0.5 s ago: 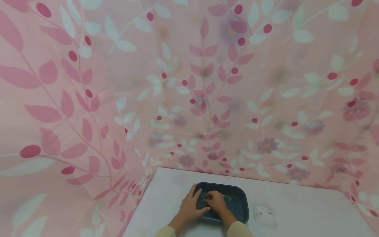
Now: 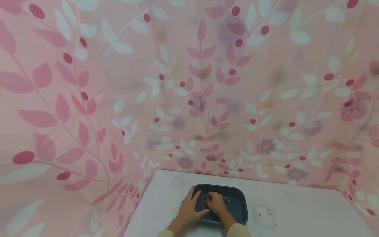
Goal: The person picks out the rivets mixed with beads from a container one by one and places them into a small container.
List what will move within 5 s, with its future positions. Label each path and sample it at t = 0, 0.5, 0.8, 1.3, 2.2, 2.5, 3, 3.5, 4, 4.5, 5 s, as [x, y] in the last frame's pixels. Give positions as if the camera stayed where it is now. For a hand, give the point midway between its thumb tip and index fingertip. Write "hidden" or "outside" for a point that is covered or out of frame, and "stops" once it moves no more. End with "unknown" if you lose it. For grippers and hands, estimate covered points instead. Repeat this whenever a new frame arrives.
small metal rivet: hidden hidden [206, 199] [204, 198] [205, 203] [205, 203] [204, 202] [206, 195] [206, 193] [211, 193] [217, 194]
right hand: [205, 201] [205, 202] [205, 201] [203, 199] [205, 205] [205, 205] [204, 204] [204, 197] [205, 194] [210, 194] [216, 195]

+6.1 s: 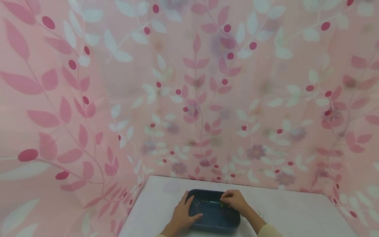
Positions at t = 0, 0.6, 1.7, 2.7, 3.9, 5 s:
small metal rivet: [221, 199] [225, 199] [232, 201] [234, 200] [245, 203] [250, 203]
right hand: [220, 200] [224, 201] [232, 202] [234, 201] [245, 203] [250, 205]

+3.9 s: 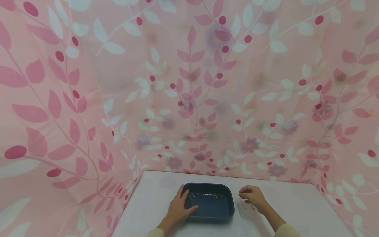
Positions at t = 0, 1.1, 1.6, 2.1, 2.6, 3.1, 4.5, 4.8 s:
small metal rivet: [239, 194] [244, 195] [247, 194] [249, 196] stops
right hand: [239, 195] [244, 196] [247, 196] [250, 197] stops

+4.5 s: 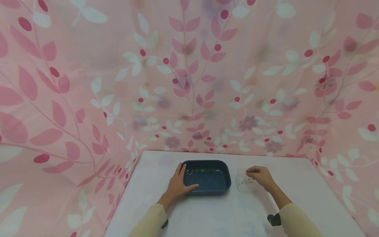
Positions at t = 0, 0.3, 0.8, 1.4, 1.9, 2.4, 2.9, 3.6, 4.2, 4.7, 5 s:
right hand: [246, 173] [246, 174] [249, 161] [237, 156] [234, 157] [233, 159] [231, 161] [227, 162] [219, 164] [209, 169] [207, 170]

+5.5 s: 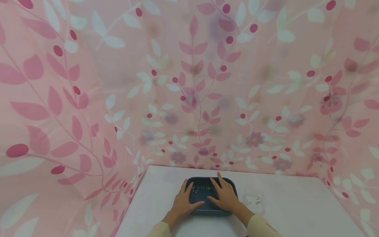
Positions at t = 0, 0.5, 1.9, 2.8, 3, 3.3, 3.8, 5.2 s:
right hand: [209, 189] [204, 189] [197, 195] [198, 193] [198, 193] [198, 193] [196, 195] [197, 191]

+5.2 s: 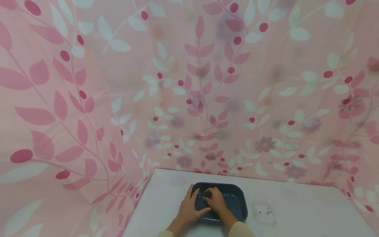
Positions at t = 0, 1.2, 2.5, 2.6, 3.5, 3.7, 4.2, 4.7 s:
small metal rivet: hidden hidden [205, 198] [205, 198] [215, 194] [217, 190] [225, 183] [231, 184]
right hand: [203, 198] [201, 199] [204, 199] [204, 199] [214, 194] [216, 190] [224, 185] [230, 185]

